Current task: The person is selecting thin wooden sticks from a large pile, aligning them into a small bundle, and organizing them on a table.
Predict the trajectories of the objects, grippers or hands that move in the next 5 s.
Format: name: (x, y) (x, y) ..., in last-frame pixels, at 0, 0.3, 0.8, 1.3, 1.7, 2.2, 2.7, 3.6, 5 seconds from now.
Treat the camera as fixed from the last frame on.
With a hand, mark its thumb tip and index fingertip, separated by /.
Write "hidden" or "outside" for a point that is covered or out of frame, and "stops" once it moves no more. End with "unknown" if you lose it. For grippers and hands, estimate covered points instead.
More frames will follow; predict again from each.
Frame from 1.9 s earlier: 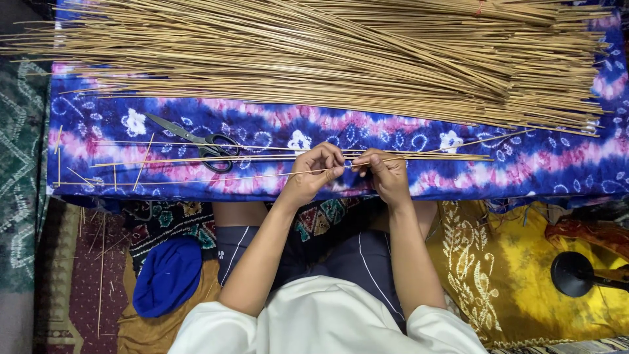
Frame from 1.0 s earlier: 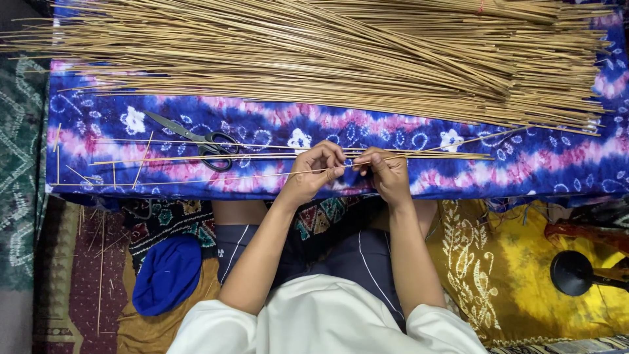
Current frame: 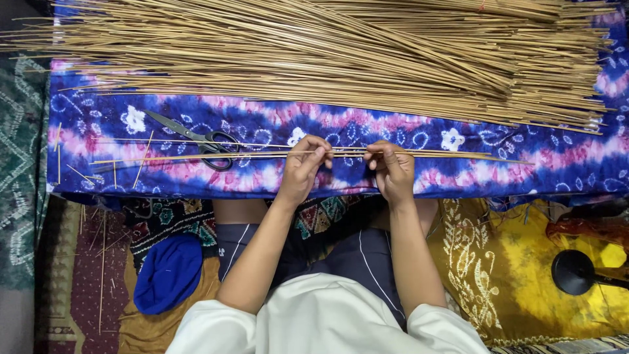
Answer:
thin wooden stick: (310, 152) (310, 153) (311, 155) (304, 155) (294, 135) (280, 162) (267, 151) (303, 149) (312, 149)
left hand: (323, 147)/(328, 148) (336, 154)/(339, 150) (334, 152)/(341, 153) (331, 151)/(338, 154) (262, 127)/(276, 128) (325, 154)/(334, 154) (292, 146)/(301, 150) (314, 150)/(315, 148) (310, 124)/(312, 111)
right hand: (389, 147)/(371, 148) (382, 150)/(366, 151) (372, 154)/(359, 154) (371, 157)/(358, 156) (411, 144)/(397, 148) (389, 151)/(374, 151) (402, 150)/(402, 144) (419, 150)/(416, 147) (424, 126)/(424, 116)

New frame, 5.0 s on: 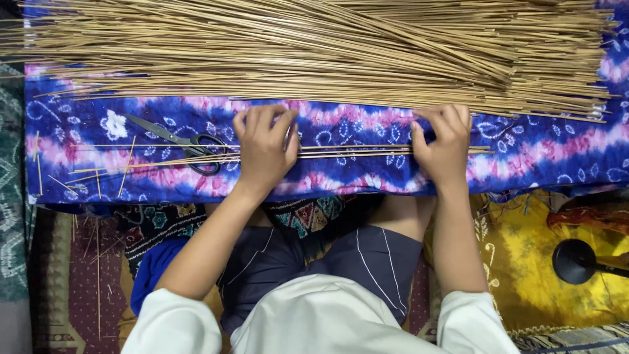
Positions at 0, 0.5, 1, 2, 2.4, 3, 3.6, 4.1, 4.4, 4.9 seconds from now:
thin wooden stick: hidden hidden (329, 99) (269, 127) (279, 148) (276, 149) (277, 156) (274, 154) (273, 155) (277, 152)
left hand: (295, 127)/(297, 113) (306, 90)/(305, 92) (299, 84)/(297, 77) (269, 155)/(280, 163) (291, 150)/(295, 147) (295, 147)/(302, 144) (309, 157)/(315, 152) (307, 155)/(313, 152) (307, 155)/(313, 152) (303, 151)/(310, 148)
right hand: (414, 124)/(413, 114) (392, 93)/(394, 90) (414, 91)/(413, 87) (391, 132)/(377, 136) (380, 144)/(368, 149) (381, 144)/(368, 144) (359, 153)/(348, 152) (357, 154)/(345, 153) (361, 154)/(347, 152) (375, 148)/(361, 146)

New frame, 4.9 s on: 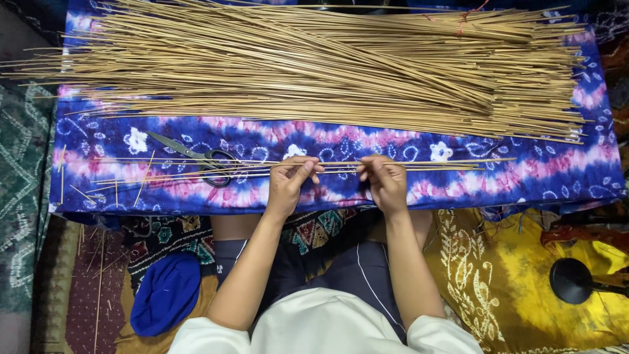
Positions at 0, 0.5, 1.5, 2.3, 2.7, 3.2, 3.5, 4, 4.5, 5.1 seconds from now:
thin wooden stick: (287, 163) (285, 162) (279, 164) (274, 165) (274, 165) (276, 166) (276, 166) (280, 164) stops
right hand: (378, 161)/(364, 160) (388, 158)/(371, 156) (379, 157)/(368, 156) (394, 154)/(380, 151) (385, 158)/(377, 156) (381, 158)/(372, 157) (386, 157)/(377, 156) (378, 158)/(369, 157) (396, 156)/(384, 154) (382, 158)/(369, 157)

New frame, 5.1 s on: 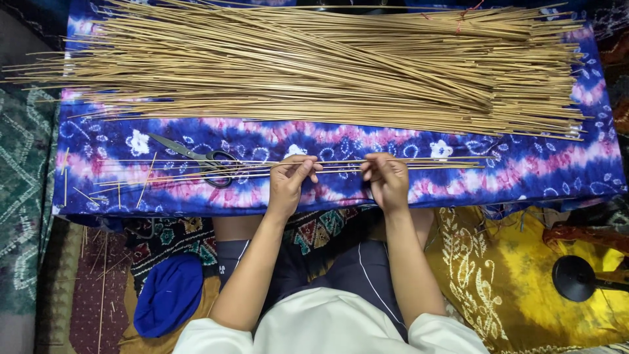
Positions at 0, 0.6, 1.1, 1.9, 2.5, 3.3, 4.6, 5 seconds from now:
thin wooden stick: (283, 163) (280, 163) (280, 163) (271, 163) (266, 164) (267, 164) (266, 161) (250, 157)
left hand: (310, 161)/(317, 159) (313, 163)/(318, 159) (308, 160)/(314, 157) (310, 160)/(315, 157) (308, 160)/(318, 159) (313, 163)/(320, 161) (307, 158)/(314, 154) (298, 155)/(307, 152)
right hand: (381, 157)/(368, 156) (374, 159)/(362, 157) (396, 155)/(380, 154) (379, 158)/(366, 155) (380, 159)/(363, 158) (376, 161)/(361, 160) (377, 157)/(366, 155) (391, 153)/(378, 152)

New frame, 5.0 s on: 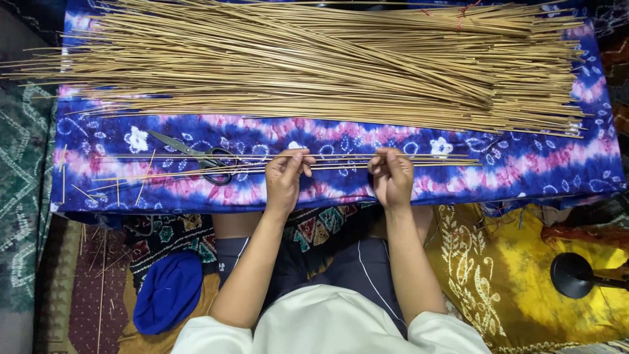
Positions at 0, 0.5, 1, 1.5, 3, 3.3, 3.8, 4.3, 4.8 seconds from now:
thin wooden stick: (251, 155) (246, 160) (241, 163) (241, 163) (299, 160) (318, 156) (328, 152) (319, 157) (319, 157)
left hand: (299, 153)/(308, 150) (311, 158)/(317, 155) (310, 159)/(316, 155) (303, 157)/(310, 154) (311, 159)/(317, 156) (308, 156)/(315, 153) (297, 152)/(305, 148) (310, 158)/(317, 154) (310, 159)/(316, 154)
right hand: (392, 152)/(378, 150) (379, 155)/(368, 155) (384, 153)/(375, 151) (394, 152)/(381, 151) (383, 152)/(371, 150) (386, 150)/(373, 149) (401, 149)/(386, 146) stops

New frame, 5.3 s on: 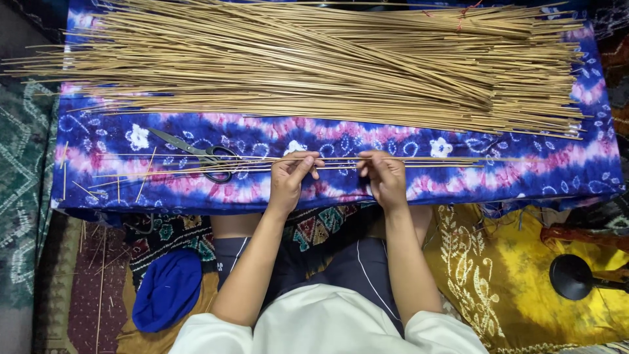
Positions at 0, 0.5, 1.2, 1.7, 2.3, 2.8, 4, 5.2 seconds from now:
thin wooden stick: (316, 158) (313, 157) (292, 158) (283, 157) (250, 157) (226, 164) (228, 165) (232, 158)
right hand: (376, 156)/(363, 156) (398, 151)/(382, 148) (376, 155)/(363, 155) (405, 150)/(388, 147) (392, 152)/(375, 152) (403, 150)/(385, 150) (401, 152)/(383, 150) (377, 160)/(364, 158)

